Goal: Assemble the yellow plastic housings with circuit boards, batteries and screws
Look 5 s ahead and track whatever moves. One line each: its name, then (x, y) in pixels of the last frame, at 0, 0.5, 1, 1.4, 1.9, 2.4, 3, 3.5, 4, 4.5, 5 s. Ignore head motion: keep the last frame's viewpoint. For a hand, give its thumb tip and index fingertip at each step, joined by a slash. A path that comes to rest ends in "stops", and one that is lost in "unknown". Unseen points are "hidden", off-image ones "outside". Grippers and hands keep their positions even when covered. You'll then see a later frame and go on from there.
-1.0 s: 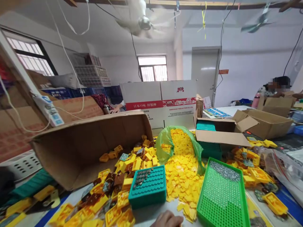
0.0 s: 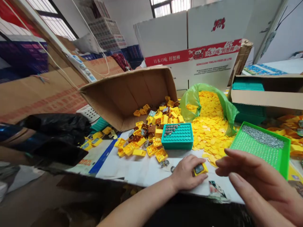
yellow plastic housing: hidden (199, 169) (178, 173) (173, 171) (173, 174) (174, 173) (174, 173) (174, 172) (176, 169) (186, 162) (187, 163)
right hand: (232, 176)/(229, 154) (215, 178)/(211, 174) (205, 165)/(203, 162) (174, 131)/(176, 132) (174, 130)/(176, 131) (175, 131)/(178, 132) (172, 129)/(175, 131) (184, 124)/(183, 124) (182, 129)/(183, 131) (188, 163)/(188, 165) (193, 162)/(193, 160)

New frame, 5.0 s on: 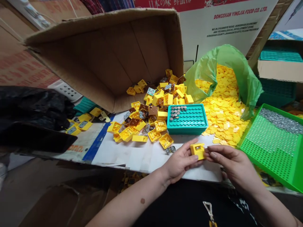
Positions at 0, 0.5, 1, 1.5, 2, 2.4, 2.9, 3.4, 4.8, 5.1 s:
yellow plastic housing: (198, 151) (195, 153) (196, 158) (196, 155) (195, 154) (196, 154) (198, 155) (197, 157) (203, 158) (206, 158)
left hand: (200, 158)/(197, 141) (200, 160)/(199, 145) (200, 167)/(201, 148) (196, 161)/(199, 147) (198, 163)/(199, 145) (201, 165)/(200, 145) (201, 167)/(203, 149) (203, 153)/(201, 152) (213, 161)/(208, 157) (216, 169)/(210, 153)
right hand: (209, 153)/(206, 149) (210, 152)/(209, 147) (200, 153)/(206, 145) (186, 108)/(187, 111) (198, 155)/(200, 158) (199, 155)/(200, 161) (198, 156)/(202, 150) (218, 141)/(218, 145) (218, 163)/(210, 160) (223, 162)/(215, 159)

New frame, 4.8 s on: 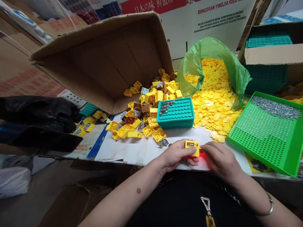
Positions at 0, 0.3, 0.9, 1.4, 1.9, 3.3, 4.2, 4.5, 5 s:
yellow plastic housing: (192, 148) (195, 148) (196, 156) (194, 154) (252, 164) (238, 154) (240, 154) (242, 156) (128, 194)
yellow battery cover: (201, 148) (204, 147) (197, 154) (196, 154) (255, 163) (240, 153) (241, 155) (244, 156) hidden
left hand: (200, 150)/(198, 147) (203, 157)/(200, 144) (203, 171)/(202, 153) (199, 150)/(201, 151) (263, 160)/(256, 163) (240, 144)/(241, 150) (247, 145)/(244, 152) (249, 149)/(247, 155) (141, 164)/(147, 159)
right hand: (207, 152)/(199, 150) (210, 150)/(203, 148) (199, 155)/(200, 143) unknown

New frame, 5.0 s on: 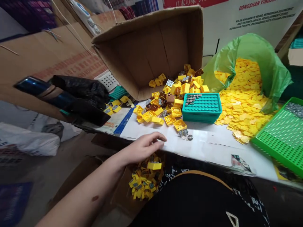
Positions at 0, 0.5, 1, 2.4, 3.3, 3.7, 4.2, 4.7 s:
yellow plastic housing: (180, 125) (184, 132) (191, 138) (206, 147) (204, 146) stops
small circuit board: (184, 133) (184, 133) (204, 134) (204, 130) (204, 130) (213, 134) (207, 151) (203, 147)
small round black buzzer: (190, 137) (190, 137) (211, 141) (218, 143) (207, 148) (205, 149) (205, 148) hidden
left hand: (167, 143)/(170, 142) (181, 137)/(184, 125) (191, 144)/(194, 129) (210, 155)/(207, 140) (212, 151)/(206, 139) (210, 152)/(207, 141) (205, 151)/(208, 138) (204, 158)/(209, 140)

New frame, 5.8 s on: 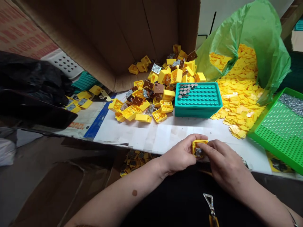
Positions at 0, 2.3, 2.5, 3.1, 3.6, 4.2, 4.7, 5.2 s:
yellow plastic housing: (200, 148) (262, 154) (261, 153) (260, 153) (261, 153) (262, 154) (257, 155) (201, 133)
small circuit board: (200, 152) (275, 153) (273, 152) (272, 152) (273, 153) (273, 153) (266, 154) (222, 144)
left hand: (201, 165)/(208, 140) (269, 150)/(268, 150) (270, 149)/(267, 151) (263, 149)/(268, 150) (268, 149)/(269, 149) (271, 150)/(271, 151) (262, 150)/(263, 150) (209, 149)/(202, 136)
right hand: (213, 158)/(198, 146) outside outside unknown

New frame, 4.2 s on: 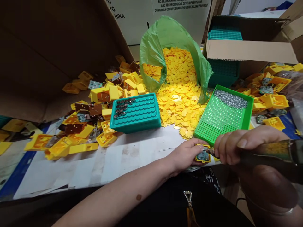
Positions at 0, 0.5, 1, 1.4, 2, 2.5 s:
yellow plastic housing: (203, 154) (199, 155) (150, 149) (145, 157) (133, 151) (128, 149)
small circuit board: (203, 154) (199, 156) (168, 157) (145, 157) (130, 153) hidden
left hand: (207, 148)/(210, 147) (202, 149)/(204, 148) (156, 165)/(152, 151) (149, 163)/(150, 149) (139, 158)/(140, 143) (123, 149)/(132, 136)

